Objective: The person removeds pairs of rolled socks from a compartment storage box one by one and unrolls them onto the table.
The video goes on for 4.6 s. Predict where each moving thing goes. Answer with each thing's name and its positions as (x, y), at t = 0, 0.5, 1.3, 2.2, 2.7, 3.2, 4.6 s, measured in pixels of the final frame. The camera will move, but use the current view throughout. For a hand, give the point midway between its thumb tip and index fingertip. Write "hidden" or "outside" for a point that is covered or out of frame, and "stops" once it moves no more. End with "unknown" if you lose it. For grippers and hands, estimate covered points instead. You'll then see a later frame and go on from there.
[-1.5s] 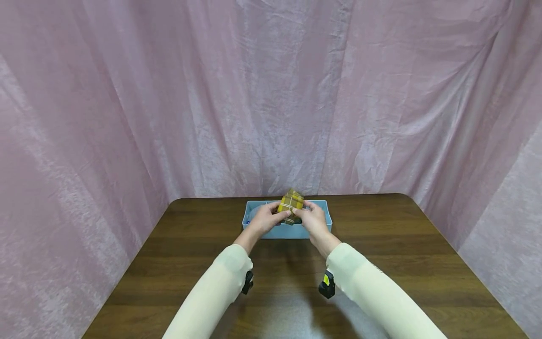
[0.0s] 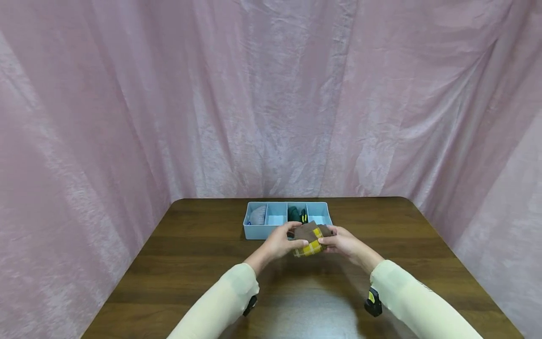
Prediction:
yellow and brown plaid sock: (310, 238) (319, 245) (343, 266) (350, 275) (352, 286) stops
left hand: (303, 232) (311, 242) (333, 262) (336, 266) (336, 271) (340, 284) (341, 296)
right hand: (313, 234) (322, 237) (346, 262) (351, 271) (350, 264) (348, 263) (347, 256)

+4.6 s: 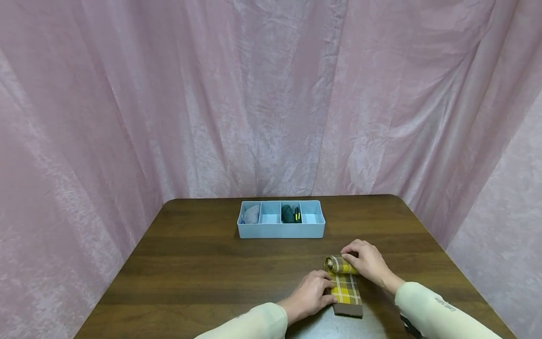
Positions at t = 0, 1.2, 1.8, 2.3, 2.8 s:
right hand: (339, 253) (337, 248) (335, 249) (337, 240) (337, 239)

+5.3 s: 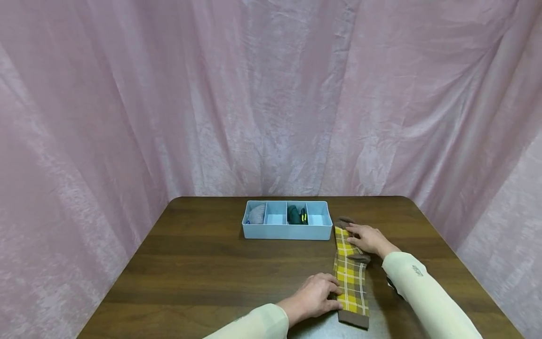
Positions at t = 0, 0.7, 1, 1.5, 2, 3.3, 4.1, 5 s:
yellow and brown plaid sock: (351, 270) (356, 272) (356, 272) (355, 271) (356, 270) (357, 271) (359, 272) (363, 277)
left hand: (339, 299) (339, 299) (333, 294) (317, 276) (325, 290) (317, 268) (324, 269) (326, 266)
right hand: (343, 233) (357, 239) (365, 243) (381, 256) (377, 253) (390, 271) (386, 272) (392, 287)

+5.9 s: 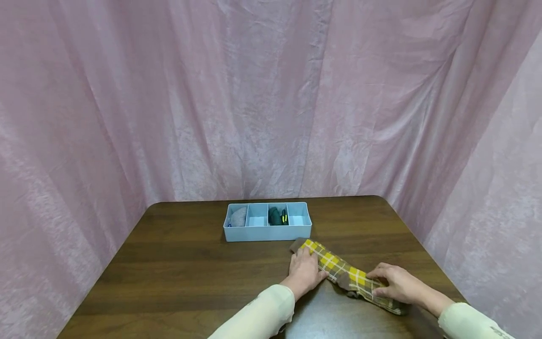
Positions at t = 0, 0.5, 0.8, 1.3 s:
left hand: (318, 265) (325, 262) (328, 261) (335, 267)
right hand: (364, 284) (366, 292) (366, 295) (355, 287)

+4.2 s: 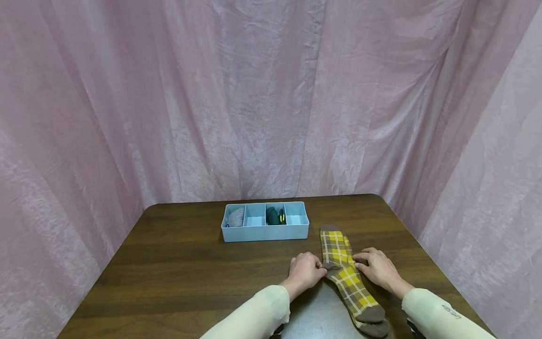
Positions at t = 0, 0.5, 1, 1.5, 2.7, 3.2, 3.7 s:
yellow and brown plaid sock: (344, 275) (330, 275) (322, 276) (325, 277) stops
left hand: (319, 271) (303, 272) (305, 262) (319, 276) (328, 285) (327, 285) (311, 263)
right hand: (351, 261) (351, 261) (348, 257) (343, 260) (350, 257) (349, 256) (340, 237)

